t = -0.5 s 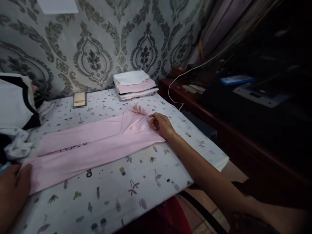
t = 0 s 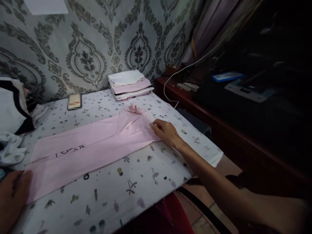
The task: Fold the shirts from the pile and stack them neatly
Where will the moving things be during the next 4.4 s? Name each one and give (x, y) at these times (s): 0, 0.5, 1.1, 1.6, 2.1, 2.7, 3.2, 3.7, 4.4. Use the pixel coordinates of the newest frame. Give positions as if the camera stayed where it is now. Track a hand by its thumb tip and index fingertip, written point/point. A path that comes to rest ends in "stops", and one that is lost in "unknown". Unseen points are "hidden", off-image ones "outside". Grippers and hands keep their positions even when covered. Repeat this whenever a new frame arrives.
pink shirt with black lettering: (100, 144) (102, 146) (106, 144) (109, 141) (112, 140) (107, 146) (108, 142) stops
right hand: (150, 124)/(152, 129) (159, 132)/(155, 128) (152, 136)/(147, 137) (149, 137)/(144, 139) (147, 134)/(145, 139) (143, 135)/(147, 144) (147, 135)/(152, 143) (148, 137)/(146, 139) (147, 130)/(142, 125)

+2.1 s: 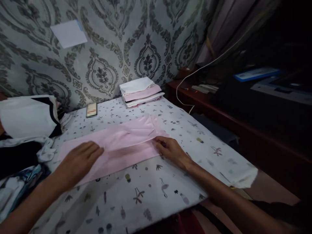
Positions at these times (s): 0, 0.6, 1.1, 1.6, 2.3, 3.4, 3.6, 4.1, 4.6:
pink shirt with black lettering: (119, 146) (115, 151) (116, 148) (114, 149) (115, 149) (111, 150) stops
left hand: (94, 153)/(104, 153) (121, 131)/(119, 135) (117, 125)/(113, 131) unknown
right hand: (154, 142)/(153, 147) (150, 143)/(155, 152) (154, 142)/(159, 152) (155, 145)/(154, 147) (156, 138)/(150, 132) (159, 133)/(158, 134) (159, 133)/(157, 132) (156, 137)/(153, 137) (159, 135)/(156, 129)

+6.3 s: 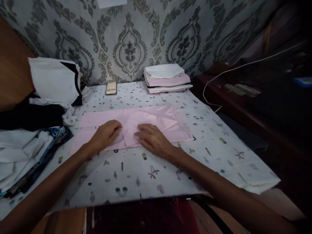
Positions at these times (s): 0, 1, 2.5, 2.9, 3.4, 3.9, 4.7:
pink shirt with black lettering: (132, 128) (130, 127) (132, 127) (132, 127) (132, 127) (135, 126) (122, 129)
left hand: (118, 127)/(120, 128) (123, 135)/(126, 135) (146, 135)/(147, 120) (145, 136)/(145, 123) (118, 126)/(117, 117) (87, 112)/(90, 112) (85, 114)/(88, 113)
right hand: (139, 140)/(135, 136) (132, 146)/(128, 138) (197, 124)/(194, 117) (160, 130)/(155, 122) (128, 129)/(126, 121) (113, 129)/(111, 123) (65, 161)/(72, 155)

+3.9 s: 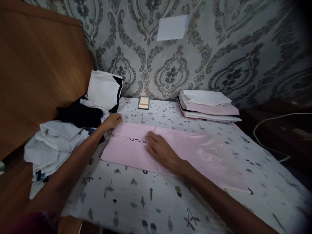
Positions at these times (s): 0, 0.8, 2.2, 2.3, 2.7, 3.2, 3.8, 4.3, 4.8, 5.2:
pink shirt with black lettering: (168, 150) (162, 151) (184, 156) (185, 155) (185, 154) (184, 155) (186, 156) (183, 154) (180, 154) (179, 153)
left hand: (120, 120)/(121, 120) (118, 122)/(120, 121) (167, 122)/(166, 119) (171, 125)/(171, 123) (175, 129)/(173, 126) (180, 128)/(178, 127) (186, 135)/(183, 132) (169, 141)/(171, 140) (154, 126)/(156, 124) (154, 123)/(152, 125)
right hand: (146, 146)/(143, 138) (96, 165)/(101, 160) (170, 169)/(166, 153) (177, 172)/(173, 156) (180, 169)/(177, 161) (182, 167)/(177, 152) (184, 165)/(179, 154) (177, 143)/(180, 141) (180, 146)/(183, 147) (180, 146)/(181, 144)

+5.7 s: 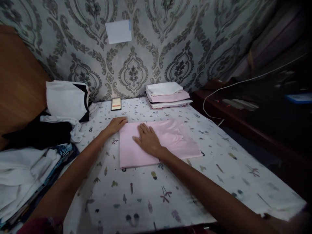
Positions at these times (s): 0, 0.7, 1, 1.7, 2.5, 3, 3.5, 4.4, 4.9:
pink shirt with black lettering: (155, 142) (155, 142) (157, 142) (158, 143) (172, 139) (174, 137) (174, 138) (178, 139) (175, 140)
left hand: (127, 120)/(125, 125) (125, 169)/(124, 163) (122, 164)/(123, 159) (116, 154)/(115, 148) (158, 117)/(155, 118) (180, 127)/(176, 119) (194, 130)/(187, 121) (199, 135)/(195, 126) (157, 117)/(156, 118)
right hand: (133, 137)/(137, 127) (134, 137)/(137, 128) (134, 137)/(136, 128) (135, 135)/(136, 129) (166, 119)/(153, 116) (190, 118)/(168, 114) (200, 119)/(184, 114) (213, 119)/(195, 117) (170, 125)/(168, 120)

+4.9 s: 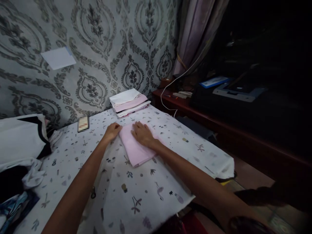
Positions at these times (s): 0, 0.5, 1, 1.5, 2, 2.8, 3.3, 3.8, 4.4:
pink shirt with black lettering: (137, 143) (136, 144) (137, 142) (141, 145) (142, 145) (140, 147) (140, 147) (138, 145) (114, 160)
left hand: (121, 126)/(120, 127) (122, 126)/(120, 129) (133, 170)/(128, 176) (132, 170)/(131, 175) (132, 170)/(132, 175) (132, 136)/(130, 129) (137, 139)/(134, 130) (125, 141)/(120, 135) (109, 153)/(110, 145)
right hand: (131, 130)/(130, 126) (130, 131)/(130, 126) (132, 152)/(128, 139) (136, 164)/(128, 149) (135, 164)/(127, 153) (134, 178)/(128, 172) (132, 133)/(130, 130) (134, 129)/(133, 126) (132, 132)/(133, 130)

